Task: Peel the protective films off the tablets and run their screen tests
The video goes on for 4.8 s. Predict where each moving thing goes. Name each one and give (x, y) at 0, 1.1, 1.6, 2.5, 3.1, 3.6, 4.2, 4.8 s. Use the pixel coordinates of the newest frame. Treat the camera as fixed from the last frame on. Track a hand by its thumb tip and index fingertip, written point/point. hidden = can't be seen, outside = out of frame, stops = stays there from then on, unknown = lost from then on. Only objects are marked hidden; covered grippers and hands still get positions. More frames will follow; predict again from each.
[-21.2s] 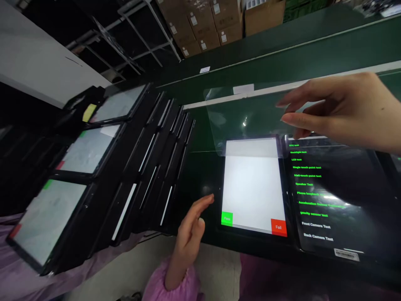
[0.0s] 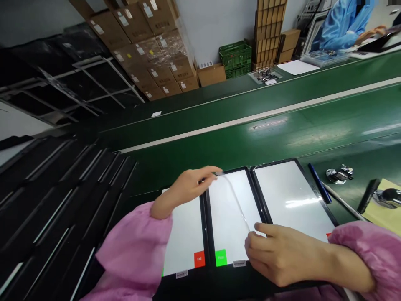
clear protective film: (237, 205) (222, 153) (225, 158) (230, 154) (233, 211) (236, 212) stops
left hand: (213, 177)/(219, 176) (205, 178)/(207, 182) (225, 212)/(223, 221) (181, 153)/(191, 148) (209, 196)/(211, 192) (215, 200)/(221, 201) (218, 199)/(224, 197) (216, 199)/(223, 199)
right hand: (247, 252)/(252, 253) (239, 145)/(243, 146) (240, 141)/(251, 143) (249, 169)/(245, 168) (263, 226)/(248, 225) (267, 229)/(251, 227) (267, 234)/(252, 230) (265, 228)/(252, 226)

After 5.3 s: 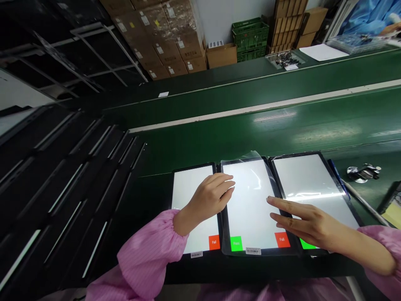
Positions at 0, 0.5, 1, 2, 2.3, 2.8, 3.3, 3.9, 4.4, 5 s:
clear protective film: (195, 211) (195, 211) (195, 211) (170, 229) (160, 236) (195, 232) (200, 161) (200, 167) (194, 156) (194, 213)
left hand: (231, 186)/(237, 186) (236, 197)/(237, 177) (207, 167)/(209, 162) unknown
right hand: (285, 223)/(267, 219) (275, 203)/(261, 201) (258, 217)/(232, 196) unknown

